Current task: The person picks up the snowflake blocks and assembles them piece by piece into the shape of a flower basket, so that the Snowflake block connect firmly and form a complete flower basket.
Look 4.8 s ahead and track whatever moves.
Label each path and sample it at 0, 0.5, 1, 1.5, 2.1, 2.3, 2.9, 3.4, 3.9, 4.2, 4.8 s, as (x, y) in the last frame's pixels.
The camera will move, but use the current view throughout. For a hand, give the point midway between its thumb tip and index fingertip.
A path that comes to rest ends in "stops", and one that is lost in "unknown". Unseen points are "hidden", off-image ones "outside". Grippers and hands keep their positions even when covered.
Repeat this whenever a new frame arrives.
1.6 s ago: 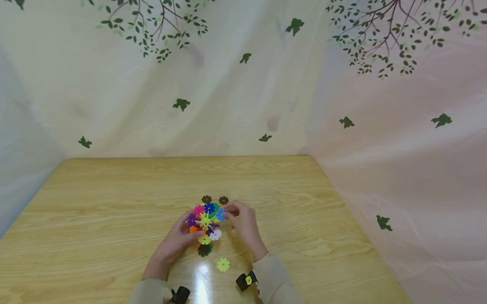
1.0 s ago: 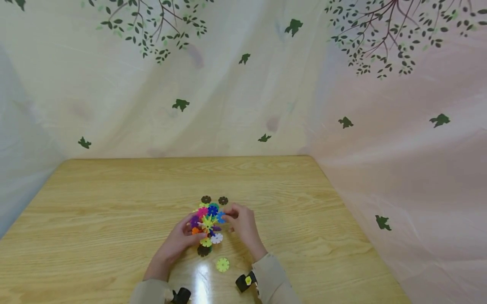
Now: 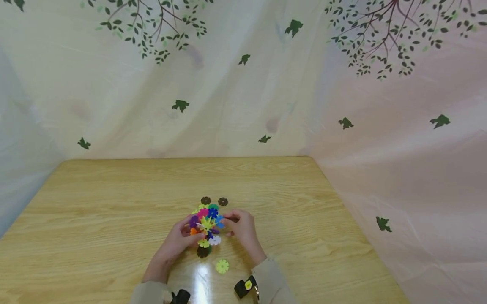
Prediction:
multicolored snowflake block assembly: (205, 225) (185, 213) (184, 214) (193, 217) (200, 220) (200, 220) (202, 222) (205, 220) (212, 216) stops
light blue snowflake block: (219, 222) (198, 204) (196, 204) (205, 208) (212, 211) (212, 211) (214, 212) (216, 211) (225, 207) stops
pink snowflake block: hidden (202, 238) (202, 240) (218, 225) (216, 222) (216, 222) (217, 224) (219, 222) (227, 219) stops
left hand: (204, 224) (183, 212) (181, 212) (190, 216) (196, 217) (198, 218) (200, 220) (199, 217) (200, 217) (200, 222) (202, 218)
right hand: (222, 218) (216, 225) (203, 240) (221, 223) (220, 221) (220, 221) (221, 224) (223, 220) (231, 216) stops

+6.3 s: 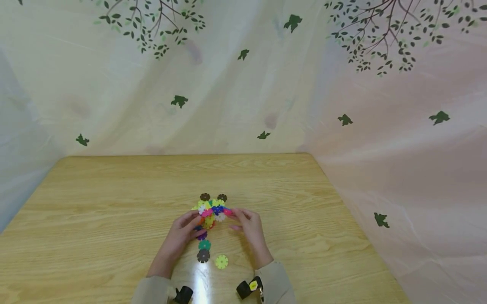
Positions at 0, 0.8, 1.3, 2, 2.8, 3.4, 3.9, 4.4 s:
multicolored snowflake block assembly: (214, 215) (215, 213) (216, 214) (212, 218) (206, 220) (184, 217) (182, 216) (188, 219)
light blue snowflake block: (227, 211) (230, 212) (230, 214) (227, 221) (218, 226) (198, 222) (194, 222) (201, 226)
left hand: (205, 215) (208, 216) (206, 215) (207, 214) (208, 215) (188, 211) (184, 211) (192, 213)
right hand: (233, 208) (230, 211) (230, 211) (226, 216) (217, 221) (216, 213) (208, 215) (209, 200)

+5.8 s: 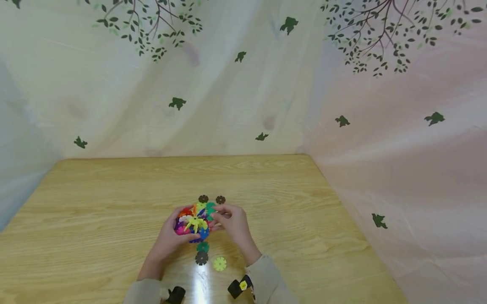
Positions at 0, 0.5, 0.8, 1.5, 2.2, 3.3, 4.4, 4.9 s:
multicolored snowflake block assembly: (193, 224) (203, 225) (203, 227) (190, 217) (190, 218) (193, 218) (184, 214) (184, 214)
green snowflake block: (210, 215) (213, 209) (212, 208) (196, 198) (197, 199) (200, 200) (184, 199) (185, 198)
yellow snowflake block: hidden hidden hidden (216, 213) (211, 204) (209, 207) (196, 201) (197, 201)
yellow snowflake block: hidden hidden hidden hidden hidden hidden (207, 227) (209, 209)
left hand: (197, 218) (202, 220) (206, 223) (191, 212) (192, 214) (195, 215) (183, 214) (185, 213)
right hand: (212, 211) (219, 205) (216, 204) (217, 213) (215, 200) (213, 203) (209, 227) (213, 205)

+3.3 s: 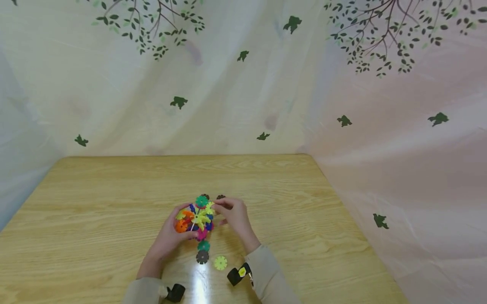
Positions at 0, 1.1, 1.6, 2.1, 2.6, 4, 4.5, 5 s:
multicolored snowflake block assembly: (195, 219) (185, 215) (185, 215) (188, 215) (188, 217) (200, 226) (177, 212) (180, 214)
green snowflake block: (202, 201) (185, 199) (187, 199) (190, 200) (190, 201) (190, 216) (163, 207) (166, 210)
yellow snowflake block: (210, 208) (197, 202) (198, 202) (201, 203) (200, 205) (199, 209) (170, 197) (173, 200)
yellow snowflake block: hidden (208, 227) (211, 209) (207, 213) (205, 215) (210, 213) (183, 195) (186, 197)
left hand: (196, 216) (184, 214) (186, 214) (189, 213) (189, 214) (198, 225) (177, 212) (179, 215)
right hand: (214, 204) (210, 228) (215, 206) (210, 210) (209, 212) (212, 204) (213, 219) (214, 214)

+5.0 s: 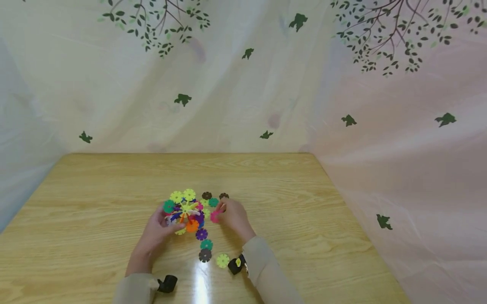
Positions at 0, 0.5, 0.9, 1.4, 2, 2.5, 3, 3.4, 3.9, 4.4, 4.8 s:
multicolored snowflake block assembly: (183, 211) (189, 213) (191, 215) (192, 216) (178, 208) (178, 208) (190, 211) (193, 212) (196, 213) (184, 208) (185, 208)
green snowflake block: (169, 207) (175, 207) (178, 209) (181, 209) (164, 203) (163, 204) (177, 207) (182, 209) (185, 211) (171, 205) (172, 205)
yellow snowflake block: (177, 197) (183, 199) (186, 200) (187, 201) (170, 194) (169, 194) (183, 197) (187, 200) (191, 202) (175, 195) (176, 195)
yellow snowflake block: (189, 194) (195, 197) (197, 200) (199, 200) (182, 191) (182, 191) (195, 195) (199, 196) (202, 199) (186, 192) (188, 191)
pink snowflake block: (216, 216) (209, 204) (207, 206) (207, 206) (193, 196) (192, 196) (204, 201) (209, 203) (212, 205) (197, 196) (198, 196)
brown snowflake block: (205, 255) (205, 255) (205, 255) (205, 255) (205, 255) (208, 248) (216, 216) (213, 216) (212, 218) (201, 207) (202, 206)
green snowflake block: (206, 245) (206, 245) (206, 245) (206, 245) (206, 245) (211, 242) (214, 220) stops
left hand: (182, 211) (188, 213) (190, 213) (191, 214) (175, 205) (176, 206) (189, 210) (193, 213) (196, 214) (183, 207) (184, 207)
right hand: (216, 212) (211, 200) (210, 204) (210, 206) (210, 240) (208, 247) (219, 215) (217, 213) (215, 214) (221, 258) (221, 254)

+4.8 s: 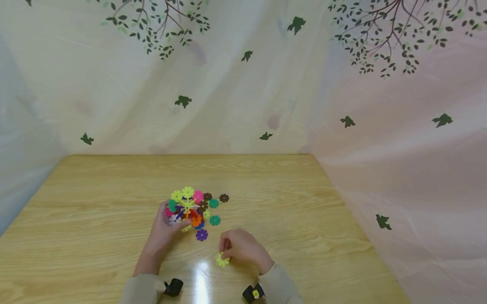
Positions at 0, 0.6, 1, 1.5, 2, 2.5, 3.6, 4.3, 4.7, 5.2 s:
multicolored snowflake block assembly: (186, 209) (196, 210) (197, 210) (202, 213) (203, 213) (208, 219) (181, 212) (190, 214) (194, 215) (186, 211)
green snowflake block: (172, 205) (182, 210) (183, 209) (189, 213) (191, 216) (204, 229) (188, 223) (199, 226) (201, 229) (193, 223)
yellow snowflake block: (177, 196) (186, 199) (187, 199) (192, 203) (193, 204) (197, 222) (176, 223) (187, 225) (190, 227) (181, 222)
yellow snowflake block: (188, 192) (197, 195) (197, 194) (204, 197) (202, 197) (197, 210) (168, 213) (179, 215) (183, 217) (173, 213)
pink snowflake block: (199, 197) (207, 198) (208, 198) (214, 202) (212, 199) (205, 203) (170, 202) (182, 204) (185, 206) (175, 202)
brown snowflake block: (202, 207) (212, 209) (212, 208) (218, 213) (218, 207) (216, 203) (180, 195) (191, 197) (195, 199) (185, 195)
green snowflake block: (215, 220) hidden hidden hidden hidden hidden (216, 223) (212, 207) (213, 208) (204, 204)
yellow snowflake block: (223, 260) (212, 222) (211, 221) (213, 224) (217, 220) (223, 211) (192, 196) (202, 199) (205, 201) (196, 196)
left hand: (184, 208) (194, 211) (195, 211) (201, 213) (200, 213) (202, 219) (176, 213) (188, 214) (190, 215) (182, 212)
right hand: (221, 254) (215, 220) (215, 219) (216, 221) (221, 214) (225, 203) (216, 218) (214, 205) (213, 209) (211, 210)

